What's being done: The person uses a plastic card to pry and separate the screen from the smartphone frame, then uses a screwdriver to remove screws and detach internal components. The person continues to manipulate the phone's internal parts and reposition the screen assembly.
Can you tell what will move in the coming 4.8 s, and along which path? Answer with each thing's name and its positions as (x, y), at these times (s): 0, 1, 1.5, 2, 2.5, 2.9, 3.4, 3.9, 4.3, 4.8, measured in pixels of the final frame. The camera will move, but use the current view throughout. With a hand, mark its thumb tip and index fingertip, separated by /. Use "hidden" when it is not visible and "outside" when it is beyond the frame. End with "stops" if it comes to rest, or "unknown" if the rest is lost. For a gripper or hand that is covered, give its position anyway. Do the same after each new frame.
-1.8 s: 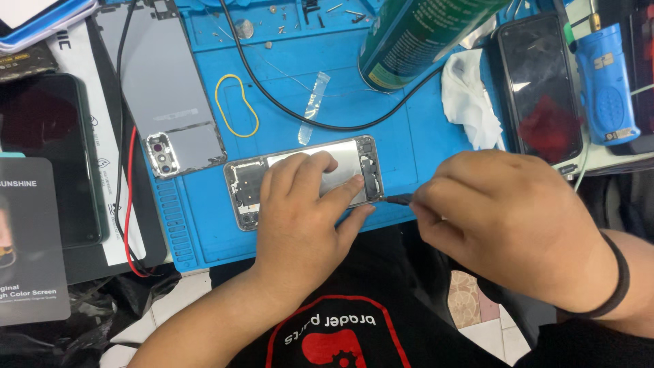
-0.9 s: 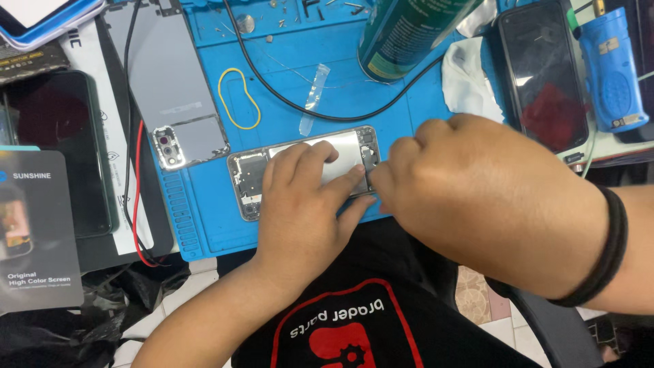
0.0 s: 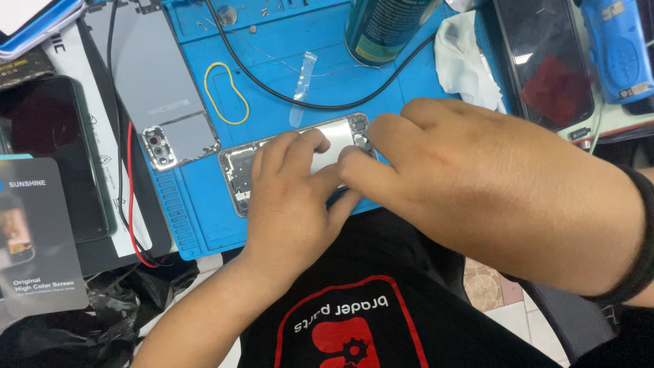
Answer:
dark metal precision screwdriver: hidden (443, 156) (422, 157) (365, 127) (296, 121) (280, 130) (260, 141) (281, 136) (298, 132) (320, 127)
left hand: (357, 195)/(348, 168) (363, 203)/(349, 164) (350, 180)/(341, 170) (300, 202)/(224, 127) (301, 214)/(196, 135) (304, 215)/(200, 137) (306, 213)/(210, 137) (305, 211)/(214, 135) (305, 213)/(242, 144) (278, 189)/(247, 158)
right hand: (417, 185)/(381, 153) (455, 175)/(450, 151) (432, 149)/(435, 160) (381, 136)/(377, 115) (301, 121)/(303, 109) (321, 146)/(310, 127) (314, 145)/(281, 129) (329, 140)/(267, 124) (315, 137)/(258, 111) (328, 134)/(309, 119)

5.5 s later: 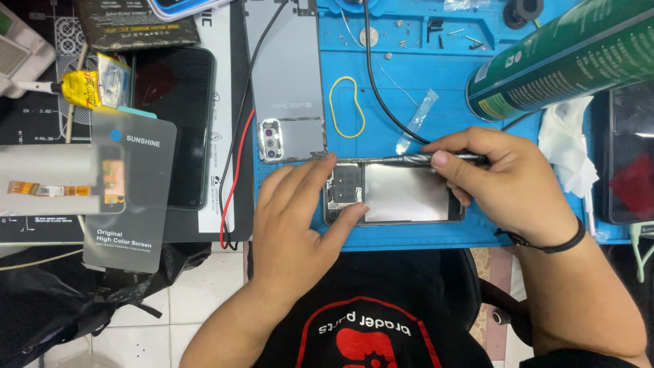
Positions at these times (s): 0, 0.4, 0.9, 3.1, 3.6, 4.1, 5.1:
dark metal precision screwdriver: (429, 159) (428, 181) (418, 182) hidden hidden (365, 144) (391, 136)
left hand: (363, 207)/(331, 157) (372, 235)/(338, 158) (373, 235)/(366, 184) unknown
right hand: (434, 163)/(426, 155) (442, 186)/(443, 168) (426, 186)/(431, 174) unknown

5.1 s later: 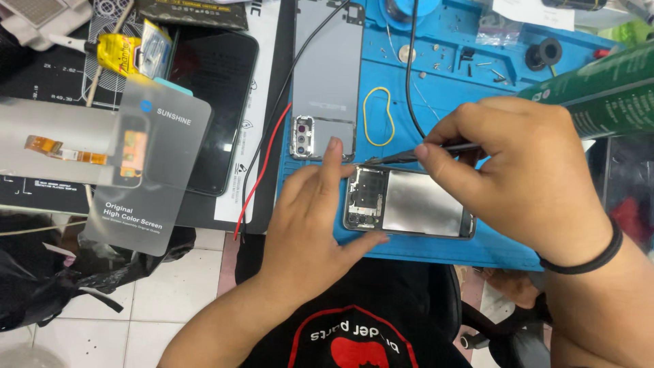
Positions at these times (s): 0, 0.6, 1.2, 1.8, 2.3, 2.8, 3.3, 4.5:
dark metal precision screwdriver: (419, 154) (386, 165) hidden hidden hidden (391, 166) (427, 202) hidden
right hand: (420, 151)/(435, 142) (400, 161)/(428, 160) (413, 181)/(387, 144) (377, 201)/(322, 144) (378, 197)/(330, 140) (424, 178)/(410, 166) (439, 200)/(439, 201) (401, 216)/(406, 199)

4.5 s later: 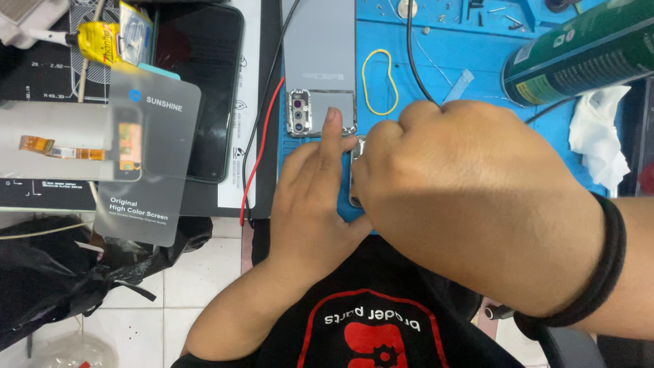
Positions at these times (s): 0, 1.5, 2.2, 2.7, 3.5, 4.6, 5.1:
dark metal precision screwdriver: hidden hidden (381, 144) hidden hidden (381, 152) (399, 147)
left hand: (387, 205)/(331, 110) (384, 212)/(321, 112) (386, 210)/(319, 111) (388, 216)/(324, 112) (390, 211)/(325, 104) (387, 211)/(317, 108) (351, 192)/(295, 108)
right hand: (410, 188)/(414, 170) (421, 193)/(400, 178) (393, 153)/(409, 142) (387, 172)/(375, 142) (386, 156)/(343, 130) (397, 167)/(391, 145) (406, 136)/(414, 149)

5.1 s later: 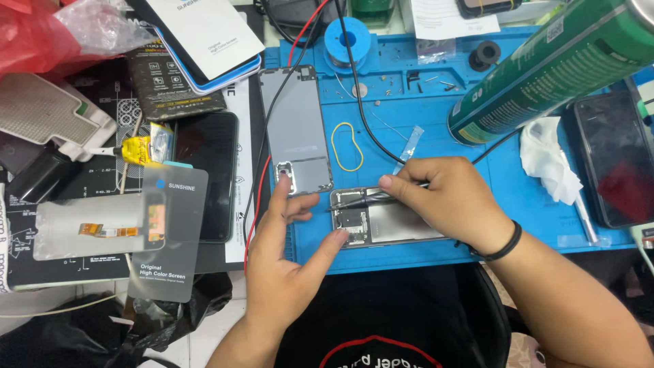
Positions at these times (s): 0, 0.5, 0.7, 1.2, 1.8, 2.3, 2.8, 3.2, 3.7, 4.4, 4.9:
dark metal precision screwdriver: (382, 194) (384, 198) (383, 196) (399, 207) (379, 231) hidden hidden hidden hidden (383, 232) (380, 233)
left hand: (340, 239)/(283, 176) (341, 241)/(277, 180) (347, 246)/(281, 177) (359, 252)/(298, 179) (362, 249)/(302, 180) (340, 239)/(296, 182) (349, 245)/(301, 185) (351, 249)/(307, 186) (347, 245)/(294, 179) (360, 251)/(298, 180) (361, 254)/(301, 181)
right hand: (386, 185)/(397, 194) (392, 195)/(397, 201) (393, 190)/(394, 193) (399, 218)/(409, 199) (379, 238)/(397, 227) (361, 274)/(353, 234) (345, 269)/(308, 230) (367, 257)/(345, 220) (365, 263)/(335, 242) (400, 244)/(410, 233) (403, 245)/(413, 237)

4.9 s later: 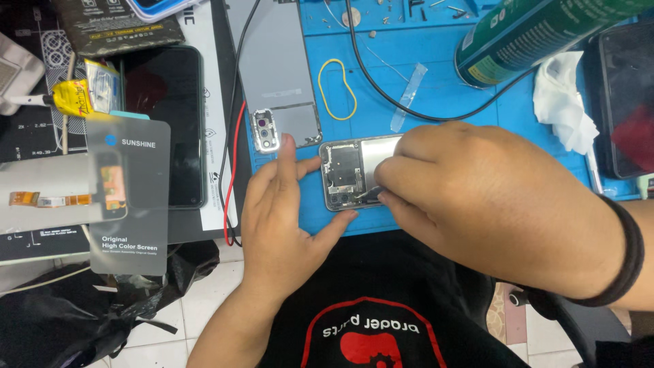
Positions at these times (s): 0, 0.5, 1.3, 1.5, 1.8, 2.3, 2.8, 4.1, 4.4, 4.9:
dark metal precision screwdriver: (375, 190) (389, 185) (412, 178) (417, 176) (421, 170) (403, 175) (391, 181) (371, 201) (372, 200) (377, 202)
left hand: (352, 212)/(283, 133) (345, 208)/(281, 134) (351, 214)/(307, 139) (354, 219)/(312, 147) (347, 206)/(332, 173) (334, 206)/(326, 192) (347, 204)/(330, 182) (355, 211)/(293, 132) stops
right hand: (400, 202)/(413, 194) (392, 221)/(398, 197) (423, 215)/(399, 206) (440, 195)/(436, 177) (434, 172)/(434, 158) (416, 165)/(419, 167) (397, 170)/(403, 176) (422, 222)/(425, 215) (428, 213)/(409, 198) (433, 229)/(430, 211)

